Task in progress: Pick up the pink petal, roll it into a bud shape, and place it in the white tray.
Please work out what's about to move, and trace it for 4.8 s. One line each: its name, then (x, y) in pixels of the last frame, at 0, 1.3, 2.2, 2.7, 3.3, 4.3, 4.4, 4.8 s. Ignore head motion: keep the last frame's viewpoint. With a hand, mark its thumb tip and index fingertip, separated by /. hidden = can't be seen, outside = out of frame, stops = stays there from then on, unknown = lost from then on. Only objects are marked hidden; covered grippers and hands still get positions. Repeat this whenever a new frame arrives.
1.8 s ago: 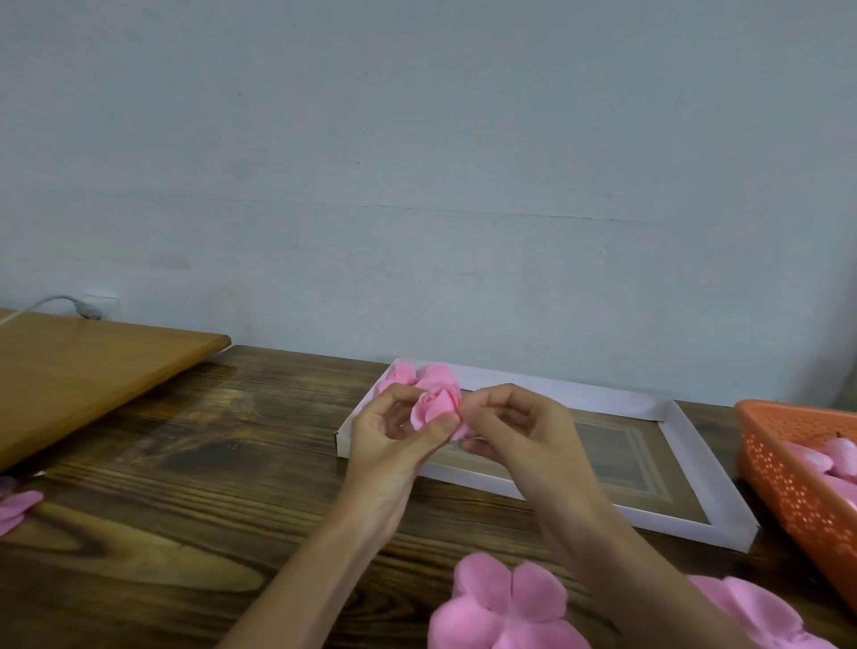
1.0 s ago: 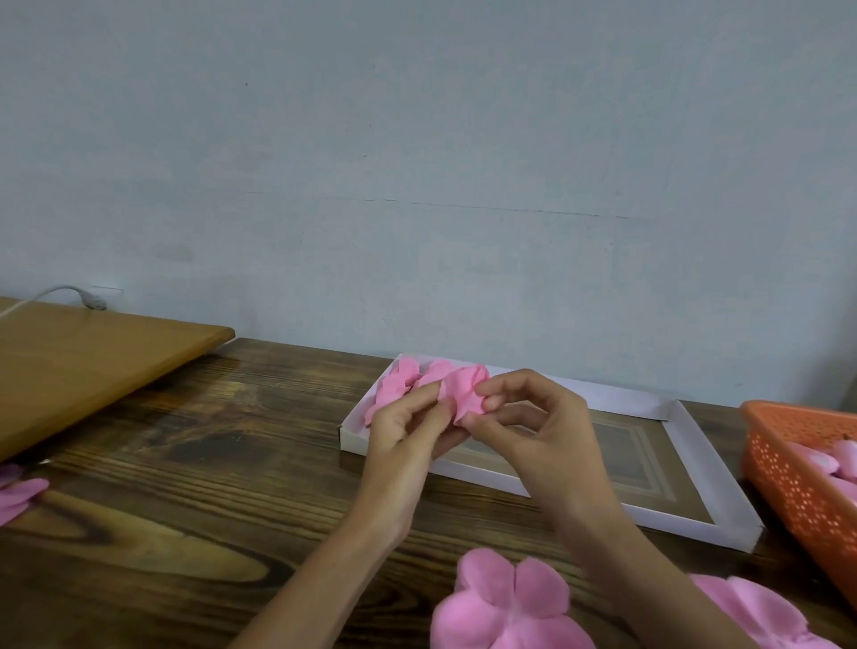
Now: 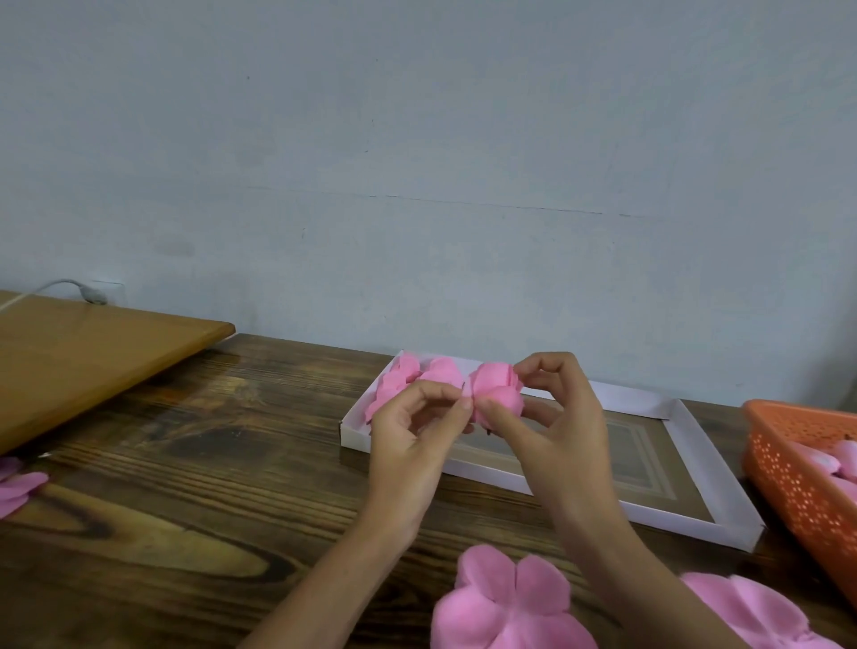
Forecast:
pink foam rose bud: (495, 393) (491, 392) (438, 417) (430, 419) (439, 424) (431, 431) (433, 435) (447, 456)
left hand: (466, 400)/(469, 398) (463, 407)/(468, 399) (477, 394)/(486, 400) (435, 373)/(473, 380) (450, 379)/(486, 382) (434, 371)/(465, 388) (434, 375)/(463, 383) (457, 391)/(500, 412)
right hand: (479, 402)/(515, 375) (486, 401)/(483, 402) (437, 437)/(456, 410) (442, 419)/(451, 419) (444, 433)/(451, 414) (457, 425)/(434, 415) (458, 425)/(436, 413) (451, 456)/(433, 442)

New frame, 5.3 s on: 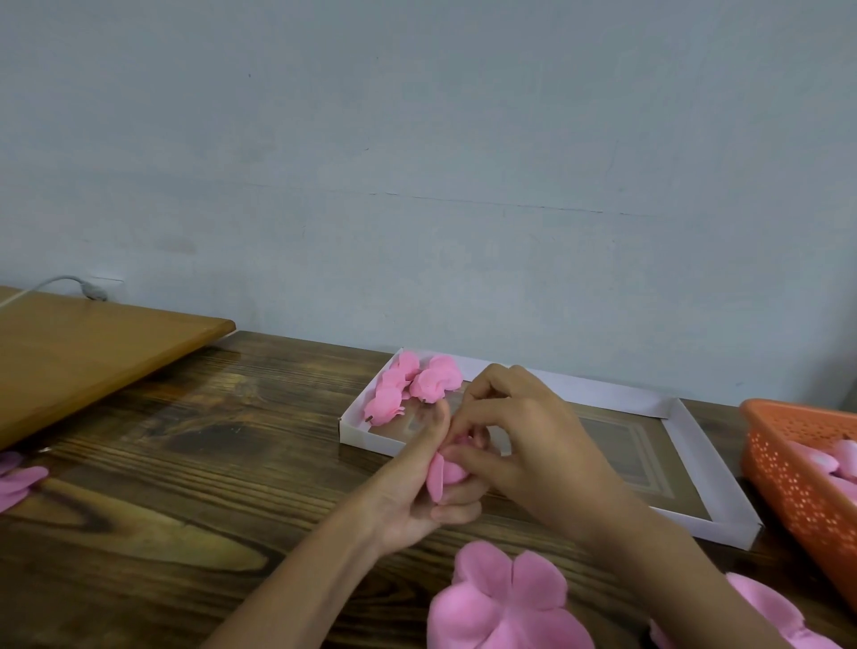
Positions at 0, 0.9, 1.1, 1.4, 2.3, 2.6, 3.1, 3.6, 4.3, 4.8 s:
pink foam rose bud: (447, 468) (424, 440) (422, 422) (433, 425) (421, 424) (432, 421) (421, 421) (418, 413) (423, 409) (463, 402)
left hand: (451, 395)/(482, 446) (446, 403)/(460, 416) (486, 425)/(454, 428) (492, 430)/(476, 403) (434, 377)/(460, 374) (459, 381)/(469, 375) (480, 412)/(492, 424) (484, 416)/(487, 427) (472, 403)/(466, 387) (451, 397)/(452, 376)
right hand: (442, 454)/(445, 450) (426, 449)/(443, 453) (443, 448)/(475, 444) (451, 471)/(422, 403) (412, 466)/(423, 426) (430, 446)/(435, 426) (432, 419)/(415, 439) (430, 412)/(416, 433) (432, 431)/(416, 426) (456, 417)/(453, 403)

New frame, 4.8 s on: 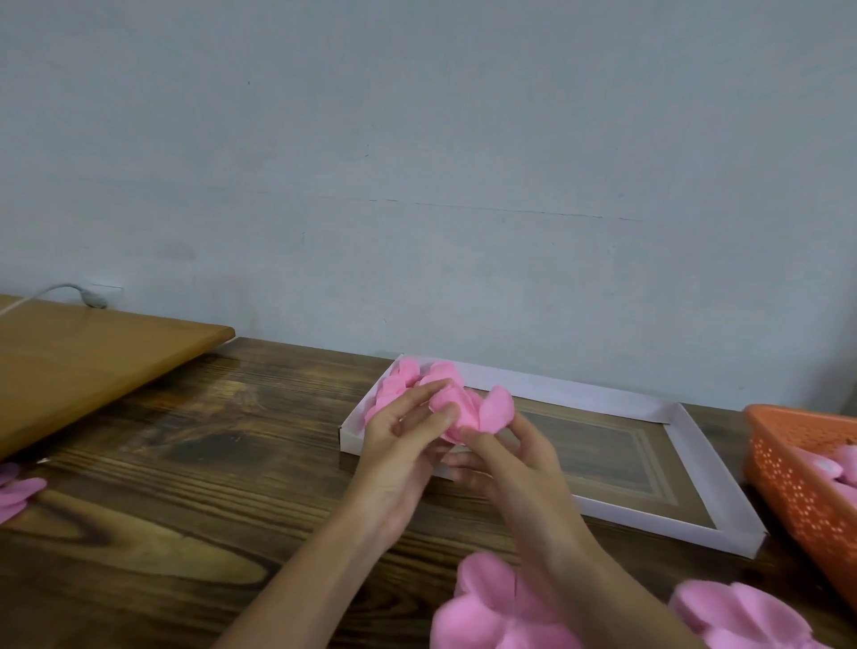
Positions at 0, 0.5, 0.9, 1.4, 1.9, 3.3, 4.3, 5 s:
pink foam rose bud: (465, 411) (467, 410) (471, 415) (475, 422) (472, 429) (463, 431) (496, 421) (477, 428)
left hand: (452, 406)/(453, 384) (454, 400)/(450, 367) (459, 404)/(461, 369) (470, 415)/(469, 376) (479, 427)/(479, 376) (463, 440)/(474, 382) (481, 424)/(474, 404) (474, 407)/(468, 387)
right hand: (458, 426)/(455, 411) (490, 399)/(478, 404) (491, 408)/(495, 407) (494, 416)/(498, 405) (460, 438)/(480, 436) (472, 427)/(479, 424) (499, 413)/(501, 392) (480, 428)/(496, 431)

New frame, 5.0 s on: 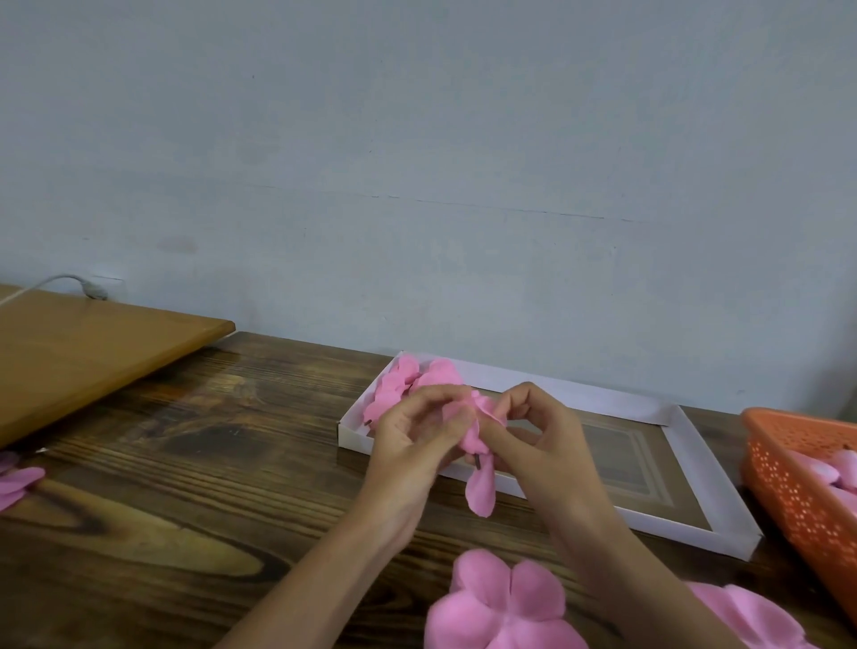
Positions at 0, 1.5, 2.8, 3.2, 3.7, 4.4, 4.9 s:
pink foam rose bud: (475, 426) (454, 429) (487, 436) (524, 409) (532, 403) stops
left hand: (473, 405)/(467, 385) (489, 438)/(504, 414) (507, 481)/(479, 383) (470, 479)/(481, 410) (454, 401)/(455, 385) (463, 411)/(460, 376) (471, 415)/(457, 383)
right hand: (478, 425)/(495, 429) (463, 431)/(466, 423) (485, 447)/(486, 412) (529, 411)/(523, 379) (543, 408)/(533, 371) (544, 407)/(528, 373) (541, 401)/(517, 384)

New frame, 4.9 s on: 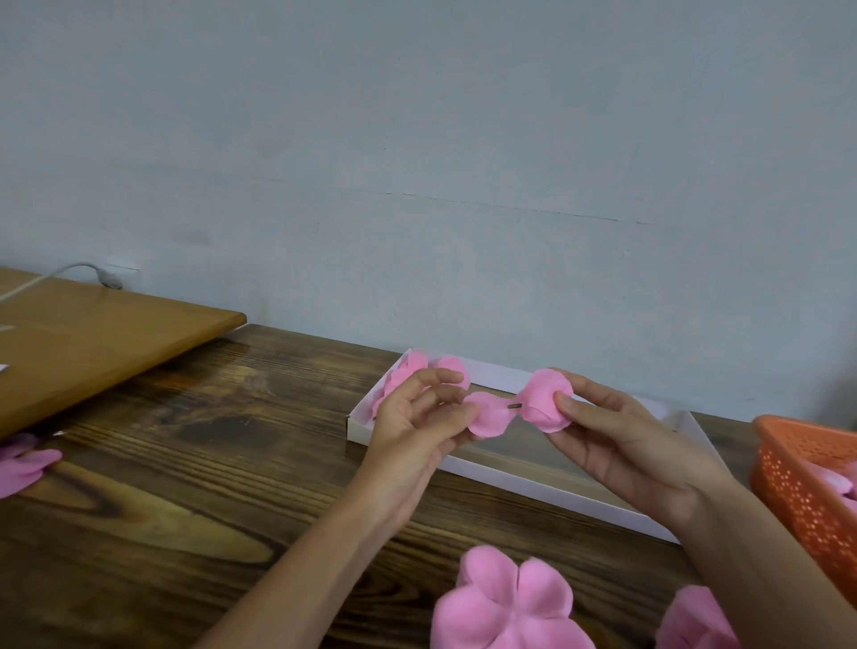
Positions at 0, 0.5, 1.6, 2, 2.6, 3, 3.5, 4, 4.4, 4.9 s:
pink foam rose bud: (544, 400) (515, 440) (517, 434) (515, 433) (518, 435) (461, 435) (464, 436) (441, 450) (434, 431) (430, 432)
left hand: (482, 413)/(469, 380) (498, 427)/(481, 411) (506, 432)/(531, 420) (501, 419)/(509, 401) (508, 467)/(499, 399) (500, 406)/(502, 411) (524, 457)/(500, 398) (499, 479)/(524, 431) (470, 437)/(470, 424) (477, 445)/(487, 432)
right hand: (553, 400)/(528, 384) (525, 441)/(510, 401) (521, 448)/(508, 425) (505, 444)/(508, 413) (501, 442)/(506, 420) (464, 458)/(466, 422) (478, 448)/(480, 420) (500, 401)/(496, 396) (440, 485)/(457, 457) (446, 444)/(459, 443)

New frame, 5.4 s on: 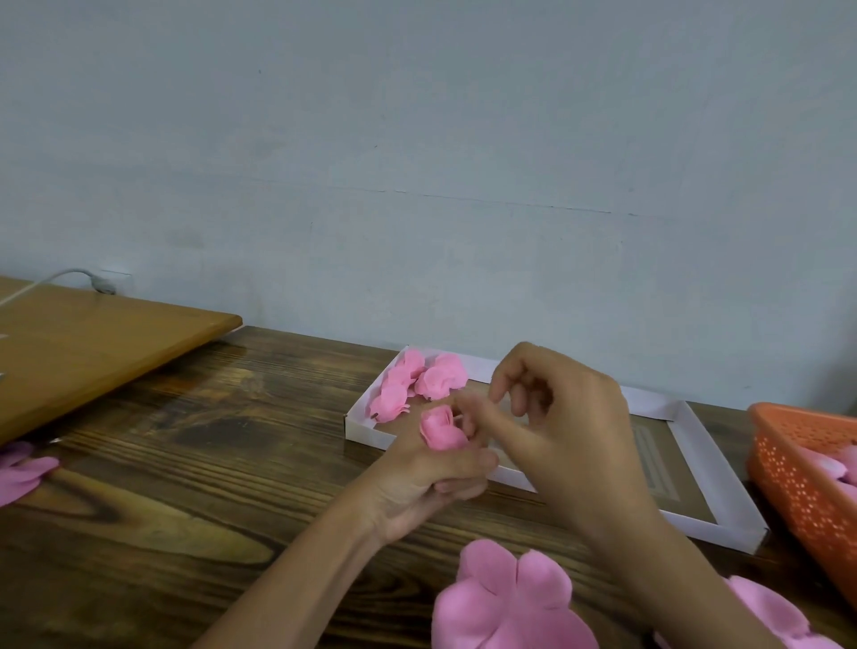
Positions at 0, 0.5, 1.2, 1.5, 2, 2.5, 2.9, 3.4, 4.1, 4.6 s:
pink foam rose bud: (442, 430) (424, 419) (429, 420) (431, 420) (425, 423) (425, 417) (430, 421) (433, 425) (438, 421) (426, 412)
left hand: (507, 463)/(477, 434) (474, 397)/(474, 388) (482, 400)/(477, 396) (484, 393)/(477, 385) (464, 368)/(485, 393) (472, 376)/(480, 403) (478, 407)/(464, 437) (484, 408)/(478, 430) (456, 377)/(478, 390) (355, 382)/(368, 394)
right hand: (467, 397)/(501, 408) (428, 457)/(436, 407) (435, 424)/(421, 437) (438, 443)/(435, 416) (444, 418)/(430, 434) (434, 461)/(439, 420) (487, 430)/(439, 409) (476, 445)/(424, 415) (428, 451)/(431, 406) (429, 419)/(433, 412)

